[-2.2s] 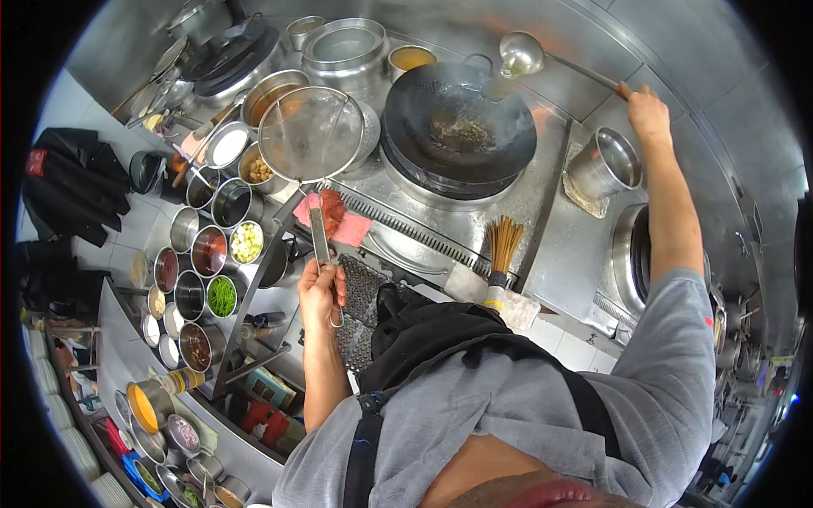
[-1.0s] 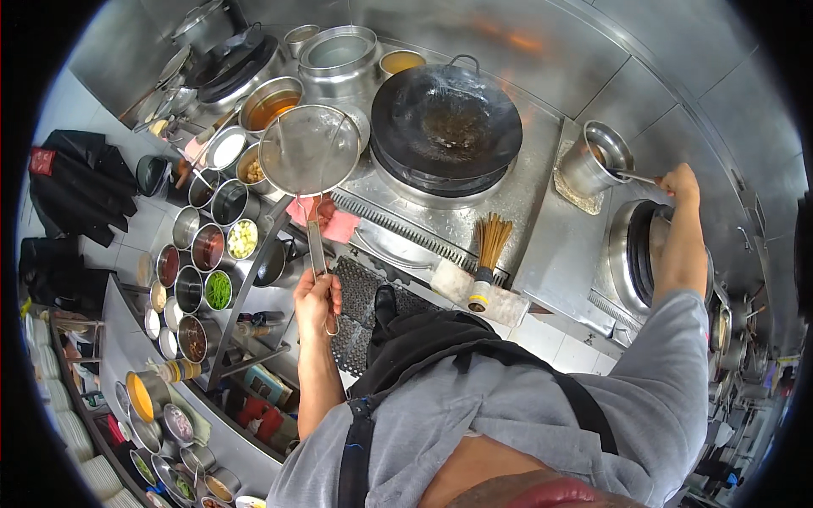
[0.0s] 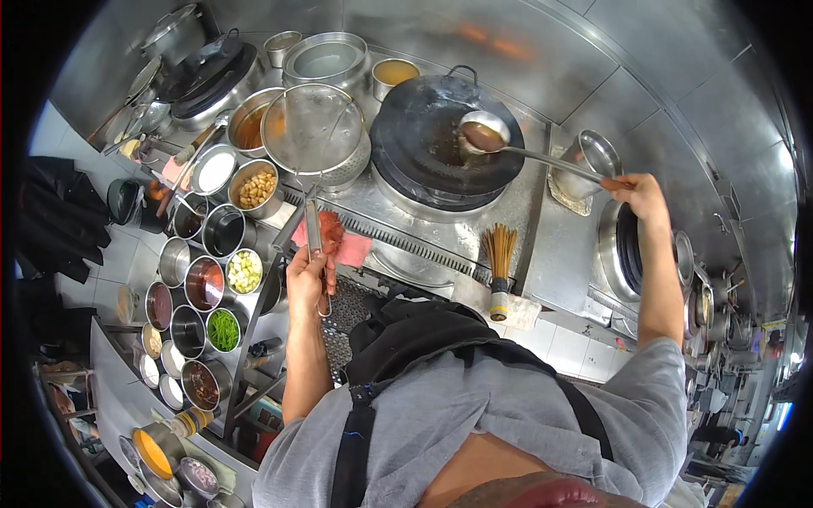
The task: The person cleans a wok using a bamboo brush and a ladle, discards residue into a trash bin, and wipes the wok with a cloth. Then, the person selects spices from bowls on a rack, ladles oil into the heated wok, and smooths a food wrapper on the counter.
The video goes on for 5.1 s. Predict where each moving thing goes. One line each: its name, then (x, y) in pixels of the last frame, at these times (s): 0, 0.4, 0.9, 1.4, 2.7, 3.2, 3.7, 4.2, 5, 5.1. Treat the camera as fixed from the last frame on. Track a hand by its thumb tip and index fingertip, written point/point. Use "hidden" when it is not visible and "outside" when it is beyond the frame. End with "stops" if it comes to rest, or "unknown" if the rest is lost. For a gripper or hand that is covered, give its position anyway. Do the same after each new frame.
long steel ladle with wooden handle: (484, 132) (465, 80) (559, 109) (529, 213) (519, 213) stops
round wire mesh strainer: (313, 130) (306, 145) (484, 93) (640, 166) hidden hidden hidden hidden hidden hidden
left hand: (322, 254)/(326, 253) (319, 277)/(323, 271) (401, 243)/(405, 230) (597, 198)/(596, 197) (429, 270)/(428, 245) (447, 434)/(448, 437) outside outside outside outside
right hand: (618, 196)/(616, 182) (572, 113)/(569, 104) (573, 233)/(575, 222) (534, 325)/(541, 311) (499, 327)/(494, 315) (458, 357)/(450, 355) (473, 380)/(465, 378) (496, 390)/(490, 386) (482, 414)/(477, 412) (479, 420)/(472, 418)

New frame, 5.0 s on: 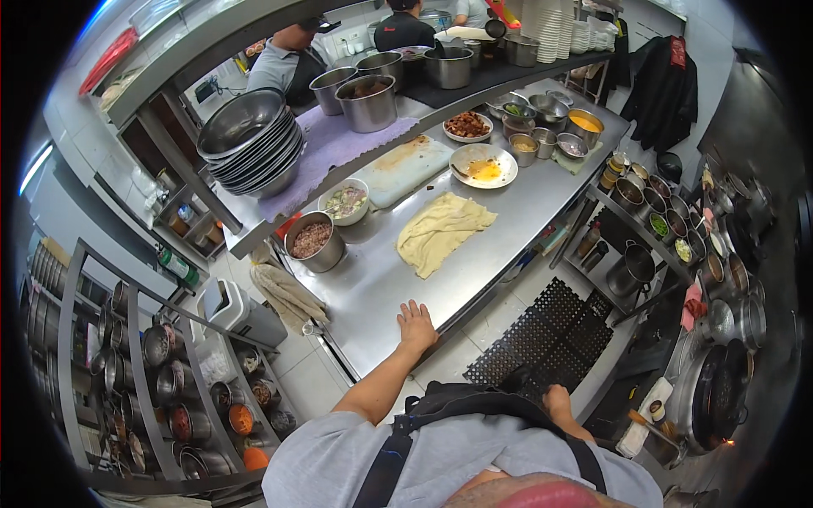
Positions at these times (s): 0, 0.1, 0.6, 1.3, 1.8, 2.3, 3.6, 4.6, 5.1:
right hand: (544, 396)/(544, 394) (543, 390)/(545, 386) (550, 419)/(549, 414) (544, 410)/(546, 406) (546, 414)/(546, 409) (546, 414)/(547, 410) (530, 390)/(530, 388) (535, 380)/(534, 379) (592, 371)/(588, 369)

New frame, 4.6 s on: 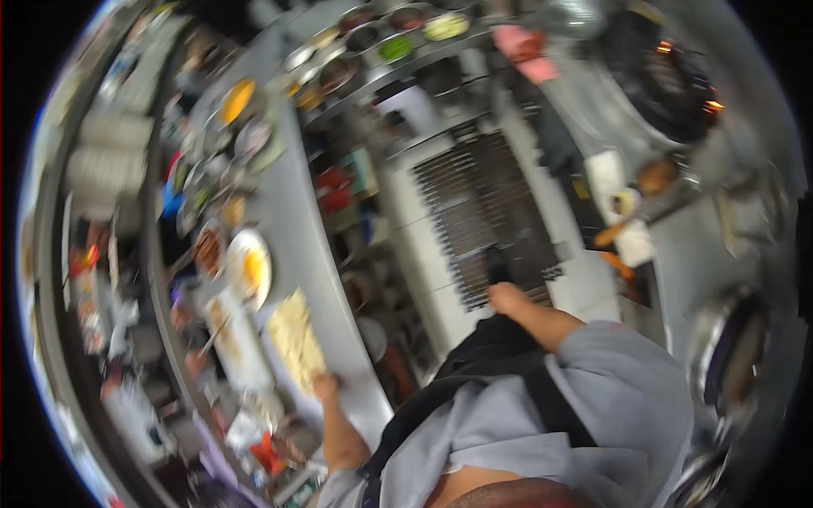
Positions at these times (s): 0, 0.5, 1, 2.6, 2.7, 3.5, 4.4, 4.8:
left hand: (326, 369)/(320, 371) (330, 369)/(319, 366) (347, 278)/(340, 271) (387, 293)/(368, 286) stops
right hand: (496, 301)/(495, 299) (522, 245)/(518, 244) (519, 241)/(520, 238) (530, 238)/(530, 233) (529, 240)/(528, 235) (523, 256)/(524, 249) (513, 237)/(512, 231) (522, 241)/(522, 236)

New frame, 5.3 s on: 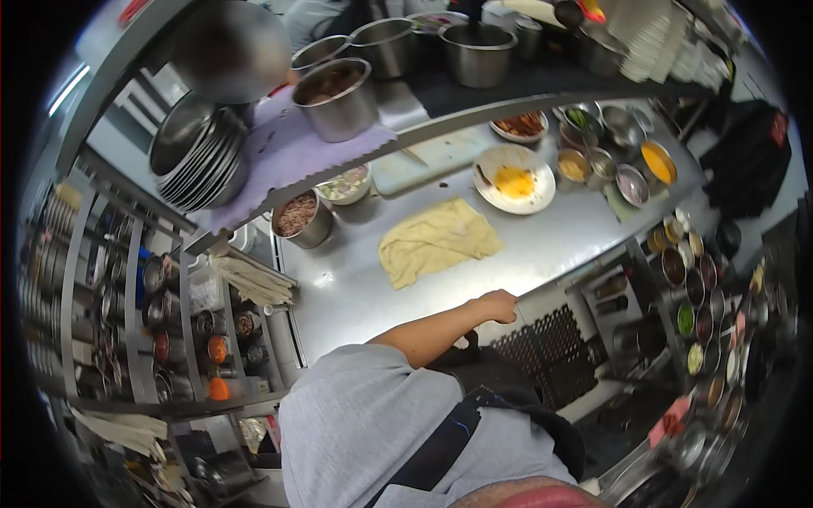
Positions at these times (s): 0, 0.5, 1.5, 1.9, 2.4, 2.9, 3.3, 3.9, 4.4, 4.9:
crumpled red cloth: (672, 424) (672, 424) (672, 424) (672, 424) (672, 424) (672, 424) (674, 415) (676, 428) (696, 445) (667, 487)
left hand: (513, 319)/(513, 305) (420, 269)/(403, 247) (503, 291)/(510, 276) (518, 323)/(521, 320) (591, 333)/(589, 334) (675, 400)/(679, 393) (668, 414)/(666, 412) (672, 415)/(671, 416) (680, 432)/(678, 432) (652, 482)/(649, 483)
right hand: (539, 429)/(542, 427) (555, 398)/(557, 394) (577, 390)/(578, 390) (500, 468)/(499, 467) (524, 458)/(520, 457) (502, 386)/(499, 385) (480, 408)/(477, 408) (483, 476)/(481, 476) (481, 473)/(479, 473) (489, 464)/(484, 466)

